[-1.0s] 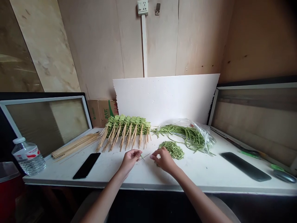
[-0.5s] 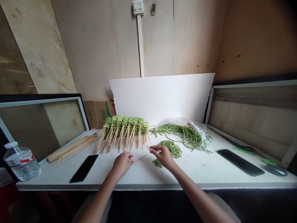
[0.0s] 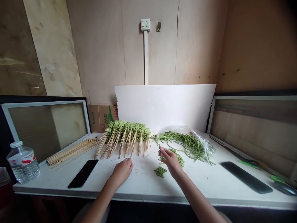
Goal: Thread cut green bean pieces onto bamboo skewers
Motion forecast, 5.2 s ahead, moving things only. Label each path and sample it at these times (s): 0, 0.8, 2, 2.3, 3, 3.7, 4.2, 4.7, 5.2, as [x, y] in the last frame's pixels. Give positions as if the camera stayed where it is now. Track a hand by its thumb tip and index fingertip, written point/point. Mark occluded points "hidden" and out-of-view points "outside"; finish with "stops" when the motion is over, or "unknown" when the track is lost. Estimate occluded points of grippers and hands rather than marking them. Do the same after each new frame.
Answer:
bamboo skewer: [131, 155] [147, 153] [147, 155] [147, 155] [147, 154] [147, 153] stops
left hand: [131, 164]/[131, 168] [139, 158]/[139, 160] [138, 159]/[139, 161] [139, 159]/[139, 161] [135, 158]/[137, 160] [136, 157]/[137, 159] [133, 157]/[136, 160] [134, 156]/[135, 157] [130, 160]/[136, 161]
right hand: [161, 148]/[159, 150] [165, 145]/[162, 145] [164, 147]/[162, 148] [163, 147]/[161, 149] [163, 146]/[161, 147] [164, 146]/[162, 146] [161, 148]/[160, 147] [163, 146]/[162, 143] [160, 149]/[160, 148]

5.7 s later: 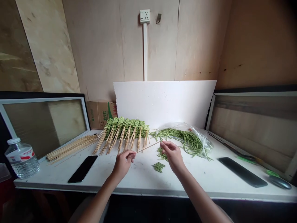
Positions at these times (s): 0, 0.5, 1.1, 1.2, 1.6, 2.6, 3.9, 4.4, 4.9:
cut green bean piece: [161, 141] [159, 140] [162, 139] [162, 140] [162, 141] [163, 140] [157, 145] [156, 143] [154, 143]
right hand: [161, 144]/[161, 144] [161, 143]/[160, 141] [165, 139]/[162, 139] [165, 140]/[161, 139] [163, 141]/[161, 140] [165, 140]/[162, 141] [159, 145]/[157, 146] [159, 144]/[158, 142] [156, 146]/[154, 145]

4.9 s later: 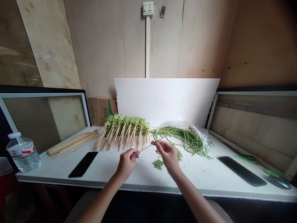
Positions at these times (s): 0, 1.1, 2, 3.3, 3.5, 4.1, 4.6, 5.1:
cut green bean piece: [155, 141] [148, 142] [150, 145] [150, 148] [150, 148] [150, 147] [150, 148] [149, 146]
cut green bean piece: hidden [159, 161] [167, 136] [164, 139] [165, 138] [165, 137] [163, 140] [159, 142]
right hand: [157, 143]/[155, 143] [159, 164]/[159, 163] [168, 138]/[166, 138] [166, 138]/[163, 140] [166, 138]/[164, 140] [165, 138]/[164, 139] [164, 140]/[162, 140] [160, 142]/[159, 144]

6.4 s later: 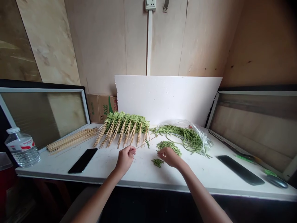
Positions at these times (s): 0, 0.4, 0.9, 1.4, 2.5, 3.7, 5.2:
cut green bean piece: hidden [160, 160] [165, 137] [166, 137] [165, 137] [163, 137] [165, 135]
right hand: [158, 155]/[159, 155] [158, 163]/[160, 162] [166, 139]/[165, 141] [169, 137]/[164, 137] [167, 139]/[165, 139] [163, 141]/[163, 138] [167, 135]/[164, 136]

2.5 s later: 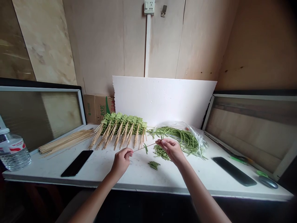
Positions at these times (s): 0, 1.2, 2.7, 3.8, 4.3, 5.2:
cut green bean piece: [161, 139] [159, 139] [162, 137] [159, 137] [158, 138] [149, 144]
right hand: [163, 141]/[162, 140] [160, 142]/[159, 140] [164, 136]/[161, 137] [160, 140]/[159, 140] [159, 140]/[158, 140] [149, 146]/[149, 148]

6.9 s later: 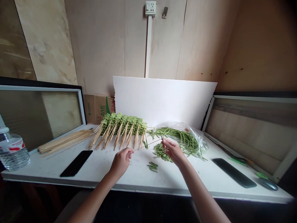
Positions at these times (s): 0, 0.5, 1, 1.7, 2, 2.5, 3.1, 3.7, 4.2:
cut green bean piece: [162, 139] [162, 139] [162, 138] [162, 139] [163, 138] [162, 138] [158, 139] [158, 139] [150, 146]
left hand: [129, 152]/[133, 154] [129, 153]/[134, 154] [129, 152]/[133, 154] [127, 154]/[133, 154] [130, 152]/[134, 151] [129, 154]/[134, 155] [125, 157]/[131, 158] [130, 152]/[132, 155] [131, 152]/[133, 155]
right hand: [163, 141]/[161, 141] [163, 140]/[161, 139] [164, 140]/[161, 139] [163, 140]/[160, 140] [165, 138]/[162, 140] [163, 139]/[161, 140] [158, 142]/[158, 142] [159, 142]/[158, 141] [150, 148]/[149, 149]

